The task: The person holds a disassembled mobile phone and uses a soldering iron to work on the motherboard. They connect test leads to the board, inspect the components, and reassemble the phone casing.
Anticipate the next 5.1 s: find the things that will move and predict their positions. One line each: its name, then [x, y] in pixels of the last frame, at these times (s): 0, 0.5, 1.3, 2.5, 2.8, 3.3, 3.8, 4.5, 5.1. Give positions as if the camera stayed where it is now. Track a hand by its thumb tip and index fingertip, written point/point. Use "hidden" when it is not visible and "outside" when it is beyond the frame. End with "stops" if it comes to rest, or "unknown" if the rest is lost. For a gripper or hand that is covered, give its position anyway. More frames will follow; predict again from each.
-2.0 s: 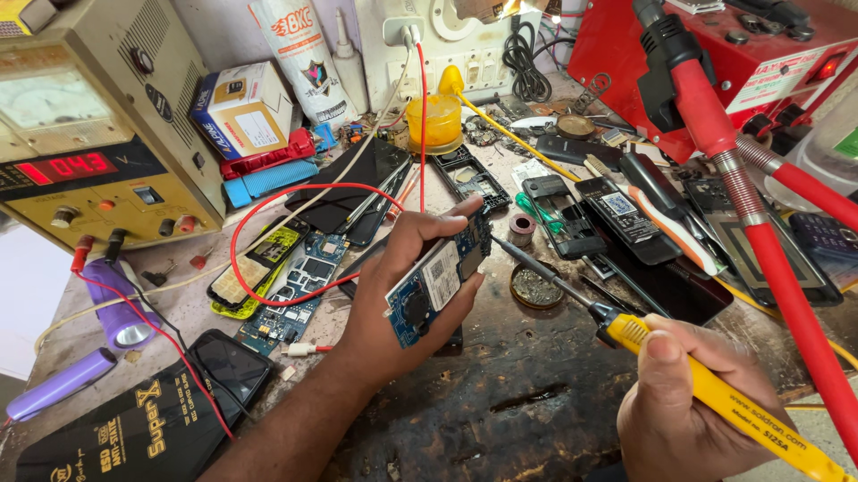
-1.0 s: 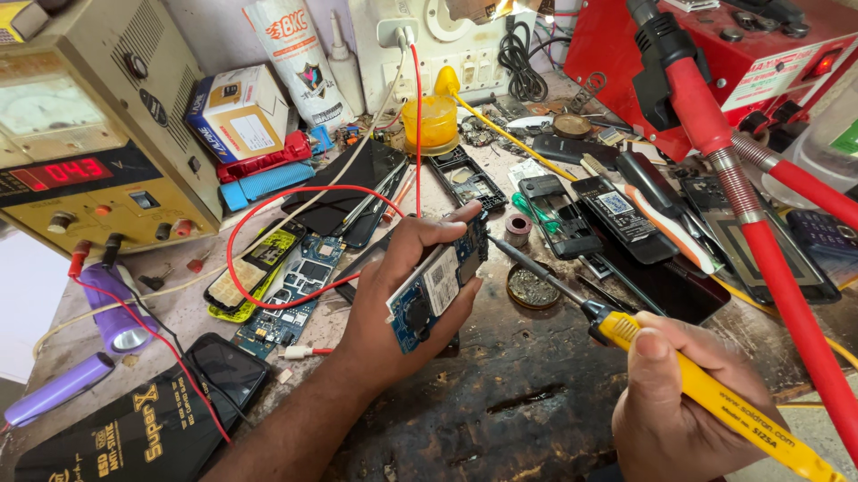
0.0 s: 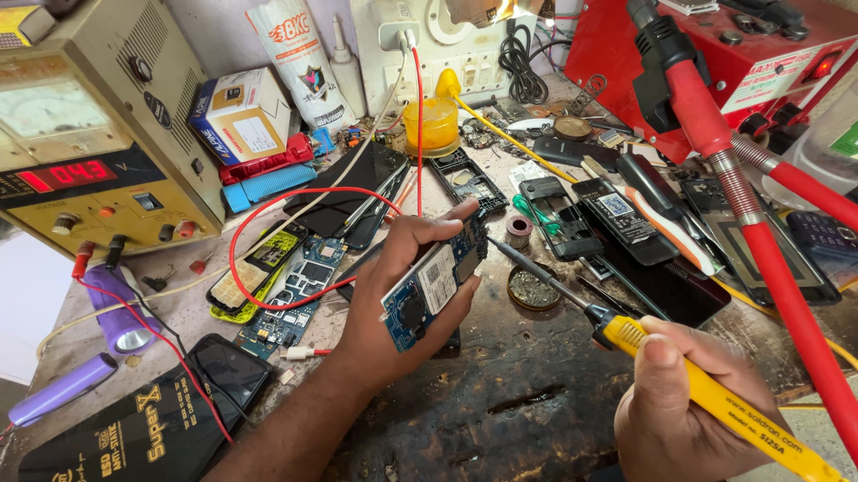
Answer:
blue phone motherboard: [434, 281] [439, 283] [440, 283] [440, 283] [440, 283] [439, 282] [439, 282] [456, 304] [458, 315]
yellow soldering iron: [676, 367] [675, 365] [676, 367] [676, 368] [671, 366] [671, 366] [671, 365] [693, 338] [681, 339]
left hand: [474, 283]/[453, 234] [478, 285]/[457, 236] [477, 289]/[456, 237] [477, 287]/[456, 236] [477, 287]/[457, 237] [477, 287]/[458, 236] [475, 289]/[458, 238] [482, 331]/[485, 268] [483, 330]/[479, 274]
right hand: [661, 342]/[661, 339] [661, 339]/[661, 335] [658, 338]/[661, 336] [658, 339]/[657, 338] [654, 335]/[656, 334] [652, 333]/[654, 332] [655, 335]/[656, 334] [656, 323]/[685, 300] [632, 322]/[653, 303]

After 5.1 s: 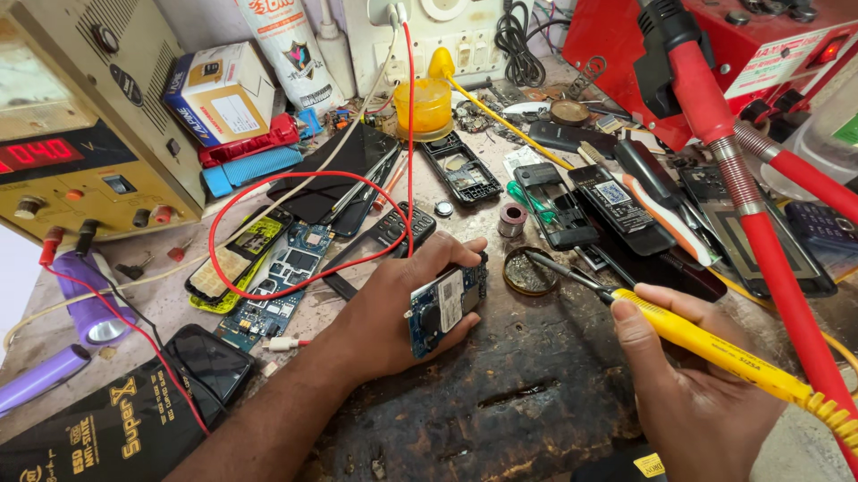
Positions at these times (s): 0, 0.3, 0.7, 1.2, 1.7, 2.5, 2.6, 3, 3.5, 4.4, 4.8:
yellow soldering iron: [677, 329] [667, 374] [649, 384] [643, 383] stops
right hand: [627, 312]/[649, 292] [632, 364]/[651, 339] [622, 367]/[642, 348] [612, 365]/[628, 345] [618, 361]/[632, 345] [607, 362]/[625, 344] stops

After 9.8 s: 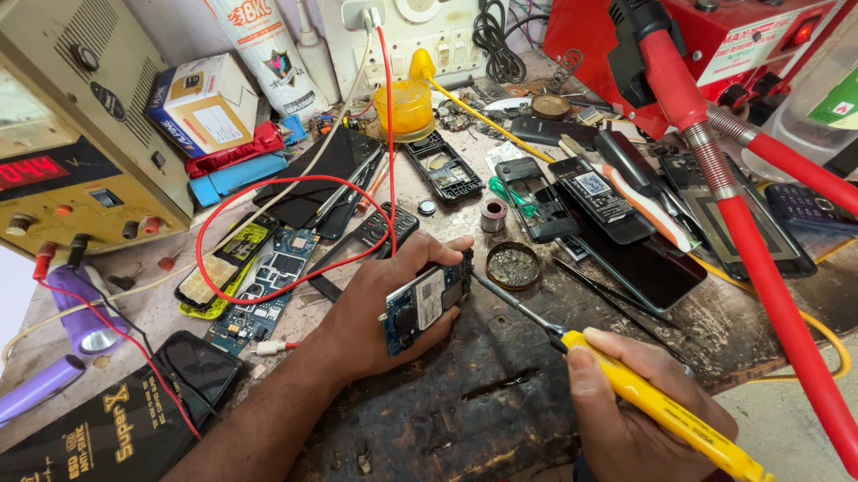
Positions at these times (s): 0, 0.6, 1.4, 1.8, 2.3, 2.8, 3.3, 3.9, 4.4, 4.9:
blue phone motherboard: [428, 301] [410, 278] [439, 316] [441, 311] [423, 276] [389, 257] [427, 306] [517, 365] [499, 373] [499, 351]
yellow soldering iron: [619, 376] [699, 345] [635, 324] [628, 321] [623, 321] [620, 399] [702, 325] [672, 274] [690, 275] [728, 237]
left hand: [452, 314]/[451, 259] [445, 328]/[460, 249] [471, 371]/[508, 288] [467, 367]/[503, 277] [439, 314]/[457, 276] [415, 278]/[409, 231] [455, 324]/[431, 283] [485, 345]/[486, 318] [497, 455]/[484, 317] [499, 403]/[467, 324]
right hand: [588, 353]/[607, 336] [667, 352]/[690, 323] [540, 379]/[600, 333] [530, 378]/[591, 330] [600, 355]/[641, 307] [793, 376]/[789, 354] [707, 326]/[711, 317] [636, 255]/[652, 261] [678, 266]/[680, 261] [749, 249]/[731, 242]

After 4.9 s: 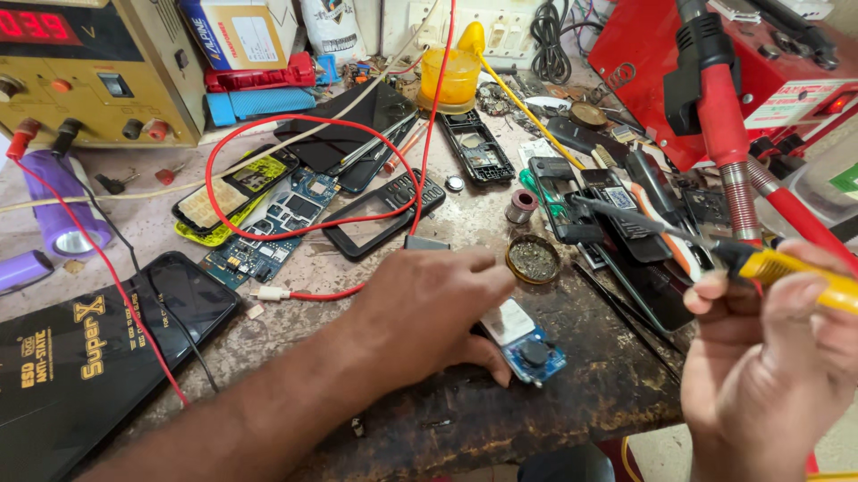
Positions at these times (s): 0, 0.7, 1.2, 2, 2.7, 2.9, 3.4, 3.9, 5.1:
blue phone motherboard: [517, 335] [524, 340] [495, 293] [496, 296] [486, 285] [485, 274] [491, 256] [502, 188] [479, 200]
yellow soldering iron: [778, 270] [678, 169] [662, 158] [667, 146] [657, 156] [661, 148] [564, 195] [627, 202] [581, 200]
left hand: [507, 387]/[489, 302] [497, 389]/[500, 300] [544, 414]/[584, 352] [531, 445]/[543, 404] [523, 373]/[526, 332] [521, 361]/[530, 317] [507, 255]/[481, 221] [530, 303]/[446, 191] [496, 256]/[474, 168]
right hand: [800, 285]/[776, 276] [660, 141]/[651, 162] [646, 130]/[639, 148] [659, 119]/[649, 141] [640, 132]/[640, 149] [654, 115]/[651, 136] [507, 242]/[528, 175] [520, 189]/[597, 141] [500, 225]/[540, 168]

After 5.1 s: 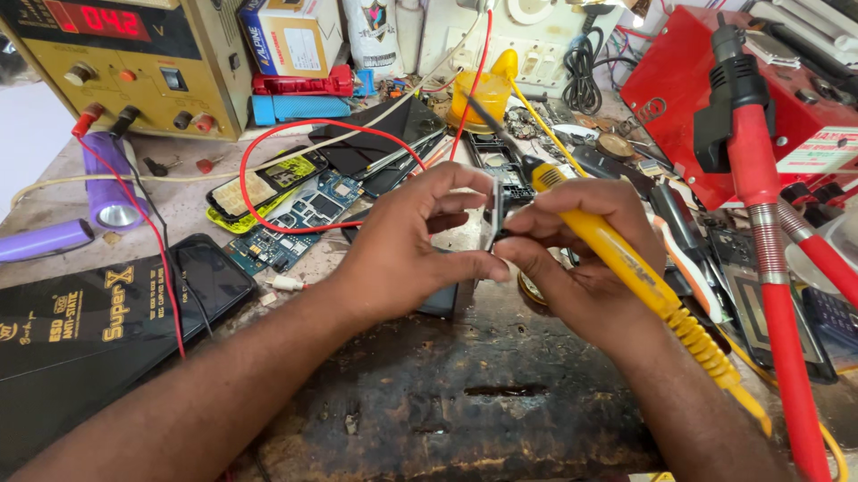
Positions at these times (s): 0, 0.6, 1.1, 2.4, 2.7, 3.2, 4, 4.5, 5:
blue phone motherboard: [492, 218] [478, 230] [470, 239] [461, 263] stops
yellow soldering iron: [590, 228] [745, 213] [696, 230] [670, 374] [663, 371] [656, 363] [672, 360] [662, 367] [655, 369]
left hand: [503, 273]/[491, 188] [491, 285]/[498, 197] [482, 296]/[499, 223] [460, 303]/[490, 243] stops
right hand: [510, 244]/[553, 193] [728, 196]/[718, 211] [654, 217]/[658, 227] [644, 338]/[642, 341] [639, 339]/[641, 342] [635, 323]/[650, 340] [655, 326]/[673, 352] [643, 327]/[666, 345] [633, 329]/[655, 346]

